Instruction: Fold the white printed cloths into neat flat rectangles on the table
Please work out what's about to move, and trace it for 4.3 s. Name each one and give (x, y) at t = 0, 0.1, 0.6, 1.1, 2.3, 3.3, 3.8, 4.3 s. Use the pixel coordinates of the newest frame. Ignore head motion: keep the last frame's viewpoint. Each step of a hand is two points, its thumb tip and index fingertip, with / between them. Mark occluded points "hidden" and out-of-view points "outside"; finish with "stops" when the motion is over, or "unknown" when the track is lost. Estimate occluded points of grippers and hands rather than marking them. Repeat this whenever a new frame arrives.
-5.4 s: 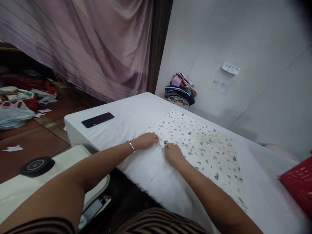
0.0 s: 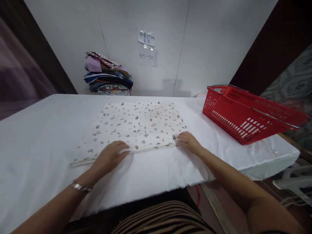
left hand: (133, 150)/(133, 149) (140, 149)/(141, 149) (147, 144)/(148, 147) (147, 147)/(151, 147) (149, 148)/(150, 151) (124, 152)/(126, 152) (123, 150)/(126, 151) (135, 151)/(136, 151)
right hand: (181, 140)/(178, 137) (175, 144)/(172, 141) (172, 142)/(170, 143) (169, 144)/(166, 145) (165, 146)/(162, 146) (150, 150)/(148, 149) (148, 146)/(146, 147) (147, 147)/(147, 148)

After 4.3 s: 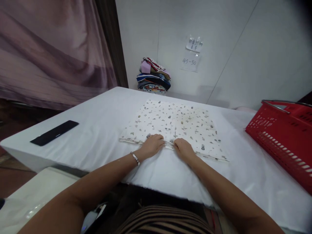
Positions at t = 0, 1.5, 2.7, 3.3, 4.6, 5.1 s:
left hand: (164, 145)/(165, 145) (160, 146)/(162, 147) (161, 148)/(162, 146) (162, 145)/(162, 147) (160, 146)/(159, 149) (152, 146)/(153, 148)

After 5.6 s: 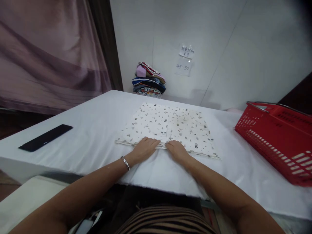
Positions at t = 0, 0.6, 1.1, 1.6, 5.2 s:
white printed cloth: (169, 126) (165, 124) (163, 124) (163, 124) (160, 128)
left hand: (154, 146)/(158, 145) (162, 146)/(162, 146) (161, 145)/(162, 146) (160, 144)/(163, 145) unknown
right hand: (169, 149)/(165, 147) (183, 149)/(177, 144) (211, 154)/(204, 148) (219, 151)/(212, 148) (184, 111)/(187, 110)

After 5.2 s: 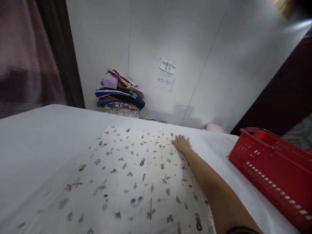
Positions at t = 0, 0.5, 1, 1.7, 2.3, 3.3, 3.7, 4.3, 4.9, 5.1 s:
white printed cloth: (134, 172) (134, 172) (134, 172) (141, 169) (139, 170) (139, 171) (145, 170) stops
right hand: (171, 139)/(175, 135) (181, 140)/(184, 137) (200, 176)/(200, 166) outside/(225, 216) (235, 218)/(233, 223) (233, 228)/outside (241, 224)/(240, 225) (238, 226)/(235, 220) outside outside

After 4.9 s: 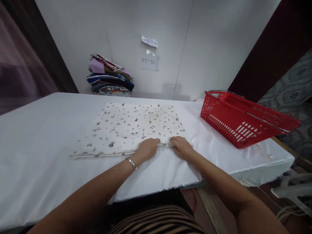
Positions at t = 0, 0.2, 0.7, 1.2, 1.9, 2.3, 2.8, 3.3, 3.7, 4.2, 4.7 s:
white printed cloth: (136, 126) (136, 126) (137, 126) (137, 126) (142, 129) (141, 128) (139, 130) stops
left hand: (155, 146)/(159, 144) (156, 146)/(158, 144) (156, 147)/(158, 147) (159, 149)/(161, 149) (148, 154)/(152, 151) (109, 158)/(114, 154) (121, 153)/(123, 152) (119, 152)/(120, 154) (121, 154)/(123, 155) (123, 154)/(124, 156) (123, 155)/(123, 156)
right hand: (174, 147)/(170, 143) (173, 147)/(169, 146) (172, 147)/(170, 147) (173, 147)/(172, 147) (173, 150)/(170, 149) (175, 150)/(170, 148) (140, 152)/(140, 153) (137, 151)/(137, 154) (138, 152)/(137, 154) (136, 154)/(137, 154) (133, 152)/(135, 154)

